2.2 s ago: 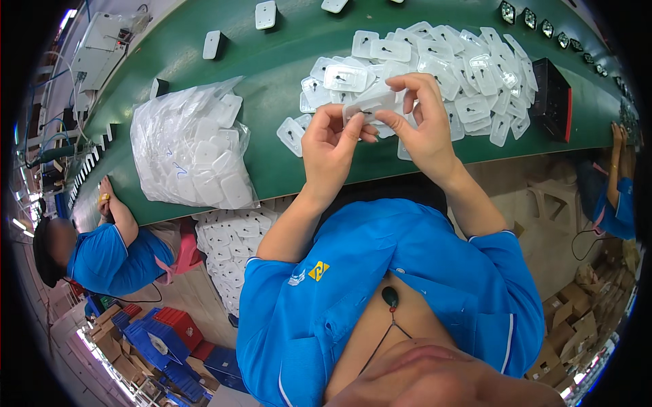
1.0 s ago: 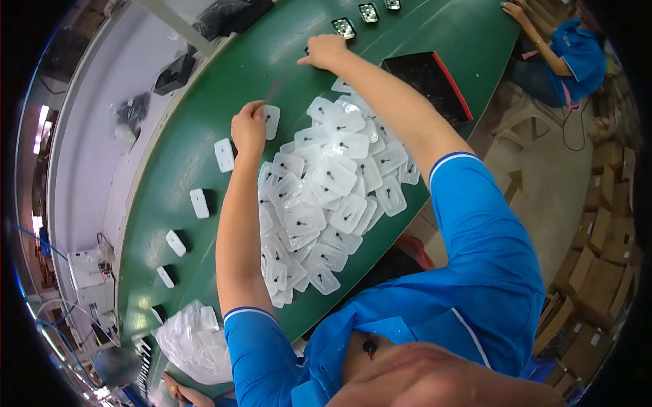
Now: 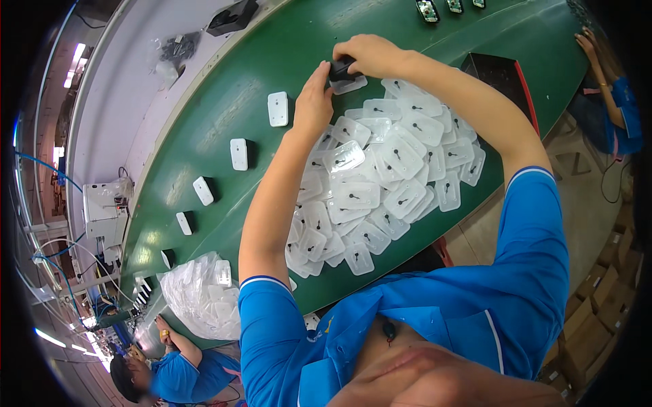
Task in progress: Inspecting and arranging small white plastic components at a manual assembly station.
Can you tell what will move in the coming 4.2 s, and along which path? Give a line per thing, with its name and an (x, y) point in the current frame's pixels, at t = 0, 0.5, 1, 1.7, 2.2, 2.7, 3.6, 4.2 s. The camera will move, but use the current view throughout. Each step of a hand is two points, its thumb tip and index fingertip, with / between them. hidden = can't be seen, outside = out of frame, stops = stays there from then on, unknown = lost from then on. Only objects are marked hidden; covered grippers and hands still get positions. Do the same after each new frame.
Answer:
translucent white plastic cover: (349, 84) hidden hidden (326, 73) (323, 81) (314, 92) stops
black plastic housing: (342, 70) (342, 81) (337, 91) (327, 68) (331, 90) stops
left hand: (328, 93)/(329, 69) (323, 104)/(334, 81) (323, 108)/(334, 85) (319, 77)/(314, 70) (311, 81)/(311, 84) (290, 81)/(277, 76) (300, 288)/(294, 281) (235, 294)/(228, 290)
right hand: (358, 68)/(344, 59) (355, 82)/(343, 74) (340, 82)/(340, 81) (313, 74)/(319, 68) (386, 47)/(390, 32) (491, 106)/(496, 104) (515, 81)/(522, 79) (489, 49)/(490, 45)

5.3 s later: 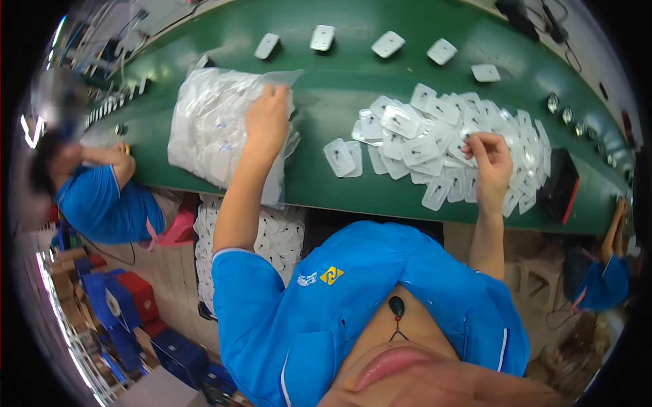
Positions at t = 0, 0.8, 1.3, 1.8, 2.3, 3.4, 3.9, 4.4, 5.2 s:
translucent white plastic cover: hidden (407, 170) (410, 186) (411, 151) (413, 150) (409, 155) (339, 132) (319, 94) (326, 88)
black plastic housing: (553, 103) (553, 103) (553, 103) (553, 103) (553, 103) hidden hidden hidden (529, 69)
small black pin: (466, 142) (408, 155) (408, 163) (409, 157) (407, 158) (404, 156) (336, 129) (317, 91) (326, 88)
left hand: (283, 106)/(286, 95) (402, 162)/(407, 157) (399, 167)/(403, 157) (397, 160)/(396, 141) (402, 164)/(402, 153) (392, 157)/(389, 138) (324, 120)/(329, 115) (307, 78)/(309, 79) (319, 102)/(319, 80)
right hand: (473, 141)/(474, 137) (416, 160)/(415, 159) (420, 166)/(420, 164) (422, 165)/(426, 166) (411, 166)/(418, 169) (416, 166)/(423, 159) (425, 297)/(409, 299) (516, 179)/(515, 171) (520, 64)/(526, 60)

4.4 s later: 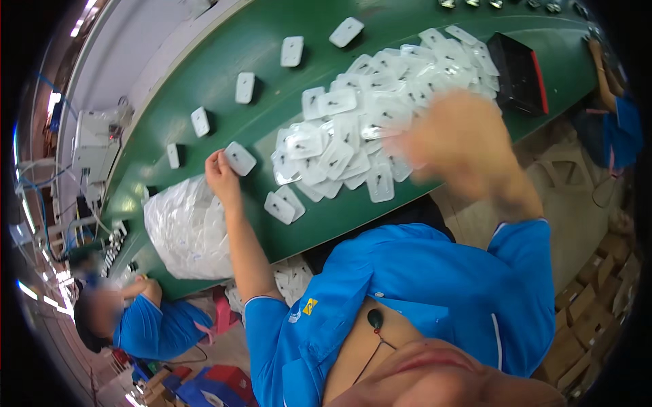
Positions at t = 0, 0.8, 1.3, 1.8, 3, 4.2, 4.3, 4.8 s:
translucent white plastic cover: (239, 158) (242, 148) (254, 139) (251, 142) hidden (227, 93) (233, 92) (209, 103)
black plastic housing: hidden outside (270, 98) (263, 127) (260, 123) (236, 92) (242, 92) (234, 96)
small black pin: (236, 157) (242, 148) (252, 140) hidden hidden hidden hidden hidden
left hand: (221, 154)/(224, 151) (245, 163)/(231, 147) (253, 156)/(240, 142) (253, 152)/(235, 138) (252, 142)/(239, 133) (240, 145)/(236, 141) (241, 144)/(236, 140) (251, 141)/(246, 135)
right hand: (417, 148)/(405, 143) outside (272, 100)/(256, 86) (266, 129)/(252, 121) (258, 119)/(245, 119) (206, 95)/(220, 81) (210, 94)/(226, 80) (199, 109)/(202, 101)

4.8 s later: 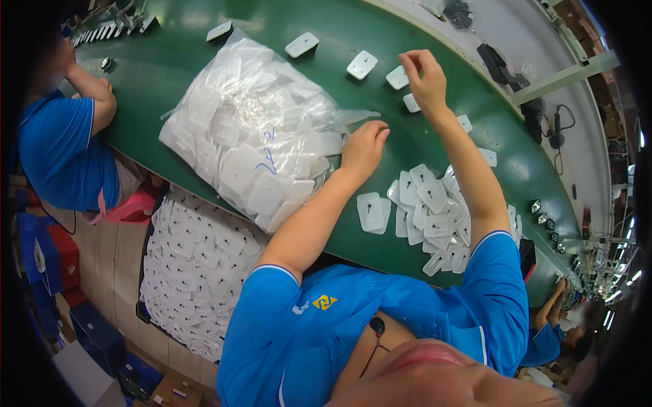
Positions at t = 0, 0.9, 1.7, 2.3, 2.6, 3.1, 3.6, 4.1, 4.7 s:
translucent white plastic cover: hidden hidden (370, 128) (357, 121) (355, 120) (367, 125) (386, 114) (402, 128) (405, 127)
small black pin: hidden hidden hidden hidden hidden hidden (539, 241) (443, 143) (405, 134)
left hand: (384, 135)/(382, 124) (377, 139)/(382, 132) (368, 131)/(365, 123) (351, 114)/(351, 114) (349, 115)/(349, 114) (357, 119)/(357, 120) (378, 109)/(375, 109) (388, 123)/(396, 112) (399, 136)/(407, 131)
right hand: (397, 69)/(400, 68) (342, 121)/(342, 120) (446, 163)/(455, 152) (513, 254)/(512, 254) (511, 255)/(509, 258) (515, 262)/(514, 266) (535, 243)/(533, 240) (448, 155)/(446, 154) (411, 143)/(409, 142)

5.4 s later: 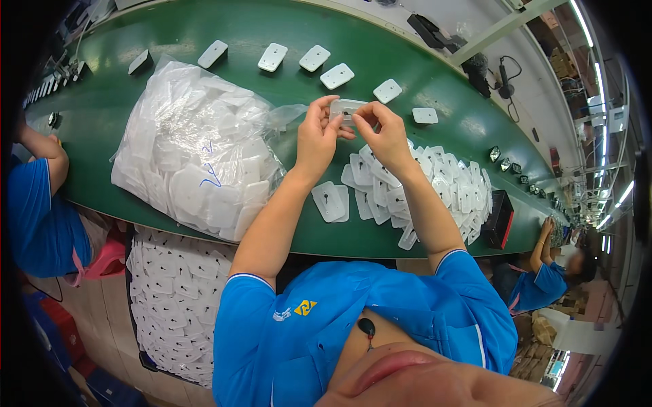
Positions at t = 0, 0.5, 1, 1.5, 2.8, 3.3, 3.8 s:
translucent white plastic cover: (349, 112) (348, 112) (350, 119) (330, 120) (316, 126) (318, 126) (331, 130)
black plastic housing: (494, 154) (494, 154) (494, 154) (494, 154) (477, 144) (456, 131) (396, 113)
small black pin: (346, 113) (346, 117) (350, 122) (329, 118) (321, 126) (321, 126) (331, 128)
left hand: (341, 121)/(336, 100) (341, 124)/(337, 109) (342, 126)/(339, 112) (317, 114)/(317, 109) (314, 141)/(324, 116) (310, 138)/(321, 114) (323, 138)/(332, 110)
right hand: (356, 121)/(359, 122) (355, 124)/(359, 124) (355, 126)/(363, 119) (385, 112)/(389, 113) (475, 145)/(480, 139) (451, 134)/(457, 126) (410, 122)/(408, 102)

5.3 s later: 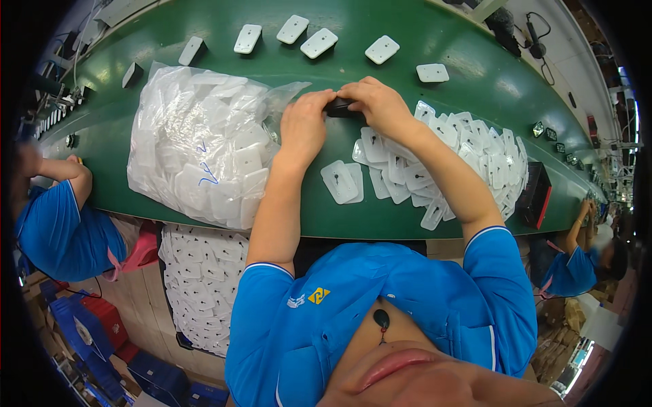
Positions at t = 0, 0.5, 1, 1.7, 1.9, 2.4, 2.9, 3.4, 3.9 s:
translucent white plastic cover: hidden (349, 78) (372, 21) (398, 25) (389, 23) stops
black plastic housing: (341, 106) (349, 88) (368, 29) (398, 33) (396, 33) (391, 31) stops
translucent white plastic cover: hidden hidden hidden hidden hidden hidden (288, 124) (333, 88) (342, 93)
left hand: (321, 111)/(332, 94) (339, 89)/(333, 80) (340, 88)/(328, 77) (339, 89)/(330, 78) (337, 88)/(330, 78) (339, 85)/(331, 75) (345, 89)/(337, 76) (338, 83)/(342, 84) (343, 93)/(342, 90)
right hand: (352, 101)/(343, 95) (348, 82)/(341, 71) (371, 22)/(369, 14) (397, 10)/(405, 9) (372, 1)/outside (267, 140)/(280, 131) (283, 120)/(287, 113) (336, 74)/(336, 74) (391, 80)/(387, 73)

